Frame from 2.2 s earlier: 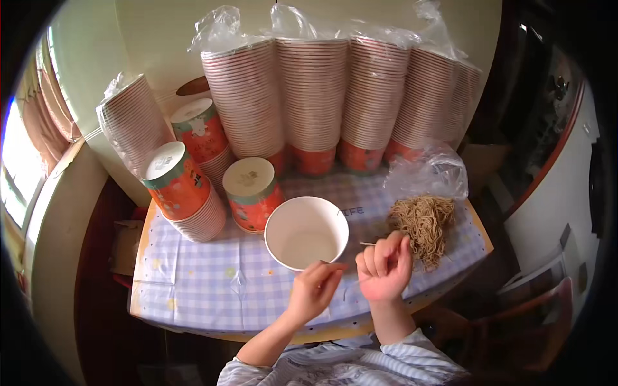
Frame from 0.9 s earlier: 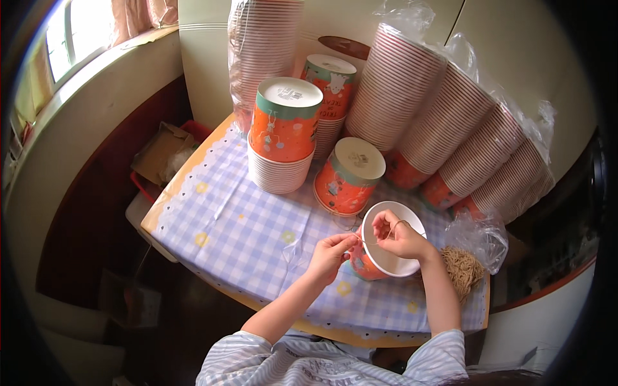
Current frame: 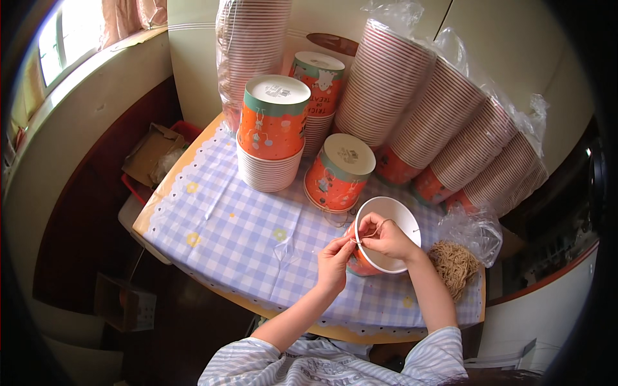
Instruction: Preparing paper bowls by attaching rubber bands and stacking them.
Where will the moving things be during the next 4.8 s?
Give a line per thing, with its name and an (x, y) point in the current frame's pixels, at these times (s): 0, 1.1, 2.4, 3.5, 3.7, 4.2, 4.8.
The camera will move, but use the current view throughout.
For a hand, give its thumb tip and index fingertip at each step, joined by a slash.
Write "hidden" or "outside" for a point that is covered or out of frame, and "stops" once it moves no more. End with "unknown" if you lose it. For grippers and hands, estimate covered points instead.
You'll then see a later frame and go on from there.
tan string handle: (377, 228) (381, 223) (398, 213) (380, 224) stops
left hand: (351, 240)/(353, 233) (367, 236)/(367, 223) (395, 221)/(392, 223) (374, 219)/(373, 213) (379, 210)/(382, 201) (384, 227)/(383, 219) (380, 226)/(378, 220)
right hand: (360, 241)/(361, 231) (373, 240)/(372, 228) (409, 204)/(411, 194) (388, 222)/(391, 218) stops

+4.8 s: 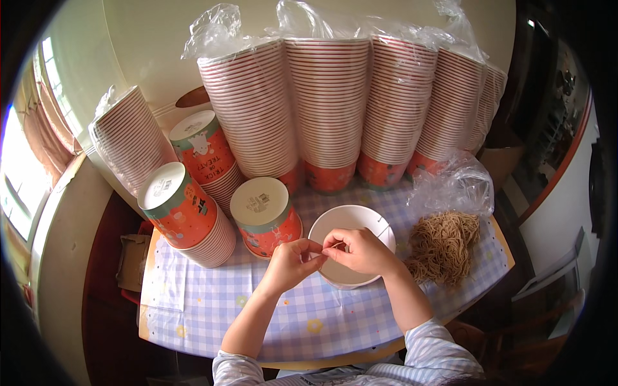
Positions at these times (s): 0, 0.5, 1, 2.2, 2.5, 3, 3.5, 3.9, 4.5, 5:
left hand: (322, 258)/(320, 251) (323, 261)/(323, 249) (323, 257)/(323, 253) (321, 254)/(322, 253) (322, 255)/(323, 252) (319, 254)/(323, 254) (317, 253)/(319, 252) stops
right hand: (325, 252)/(327, 248) (328, 252)/(329, 248) (333, 253)/(332, 242) (336, 264)/(327, 260) (331, 259)/(327, 254) (330, 255)/(328, 251) (330, 255)/(328, 251) (330, 258)/(328, 253) (320, 254)/(322, 250) (321, 251)/(321, 247)

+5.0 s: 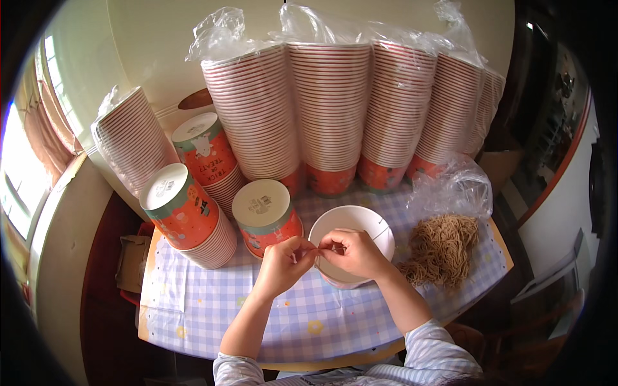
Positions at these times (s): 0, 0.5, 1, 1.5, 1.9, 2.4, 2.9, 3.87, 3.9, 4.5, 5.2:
left hand: (314, 252)/(312, 250) (315, 252)/(314, 248) (311, 252)/(311, 248) (312, 252)/(312, 250) (316, 257)/(313, 253) (323, 263)/(318, 259) (321, 257)/(319, 254) (314, 254)/(313, 248) (313, 254)/(313, 248) (312, 252)/(310, 245) (313, 259)/(309, 248)

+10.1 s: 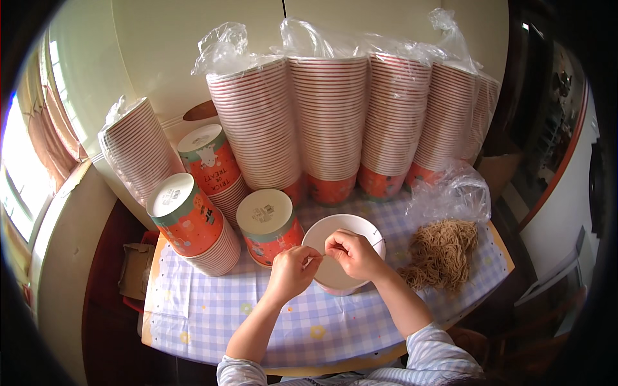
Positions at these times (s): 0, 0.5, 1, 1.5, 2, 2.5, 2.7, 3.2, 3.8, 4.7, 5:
orange paper bowl with white inside: (344, 254) (344, 254) (344, 254) (344, 254) (344, 254) (344, 254) (344, 254) (344, 254) (338, 230) (346, 227) (342, 224)
tan string handle: (324, 255) (324, 255) (324, 253) (324, 252) (324, 256) (332, 252) (330, 257) (351, 270) (337, 259) (334, 264) (341, 262)
left hand: (319, 259)/(318, 256) (320, 260)/(317, 258) (320, 260)/(317, 256) (316, 262)/(316, 259) (322, 263)/(318, 257) (308, 269)/(304, 266) (307, 271)/(304, 266) (306, 292)/(304, 288) (332, 265)/(329, 263) (321, 250)/(324, 250) (326, 253)/(329, 255)
right hand: (330, 251)/(330, 250) (330, 251)/(332, 252) (331, 247)/(331, 248) (329, 245)/(331, 247) (325, 252)/(329, 244) (351, 235)/(356, 228) (345, 249)/(348, 244) (312, 320)/(306, 304) (340, 268)/(340, 264) (345, 270)/(342, 272) (359, 260)/(355, 260)

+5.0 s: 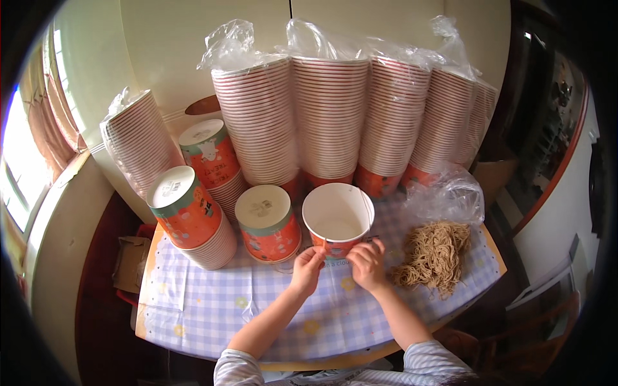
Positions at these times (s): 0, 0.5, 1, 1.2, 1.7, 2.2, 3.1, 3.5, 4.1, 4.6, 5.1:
orange paper bowl with white inside: (338, 220) (342, 224) (342, 222) (343, 222) (344, 221) (337, 230) (275, 204) (264, 210) (277, 215) (283, 224) (283, 228)
tan string handle: (336, 259) (334, 267) (330, 264) (330, 262) (329, 267) (350, 259) hidden hidden hidden hidden hidden
short stack of orange paper bowls with handles: (267, 223) (267, 223) (267, 223) (267, 223) (267, 223) (267, 223) (267, 223) (267, 223) (284, 261) (287, 268) (287, 271)
left hand: (322, 249)/(325, 251) (328, 255)/(329, 257) (322, 243)/(323, 245) (323, 241)/(323, 244) (316, 244)/(311, 232) (320, 249)/(323, 244) (233, 217)/(241, 214) (236, 223)/(242, 215) (248, 225)/(256, 220) (251, 233)/(256, 230) (250, 235)/(256, 233)
right hand: (353, 257)/(350, 257) (339, 270)/(338, 269) (342, 273)/(338, 273) (342, 274)/(339, 273) (335, 273)/(337, 268) (360, 260)/(366, 252) (304, 188)/(297, 192) (296, 189)/(294, 205) (315, 208)/(307, 213) (318, 230)/(314, 232) (319, 240)/(317, 234)

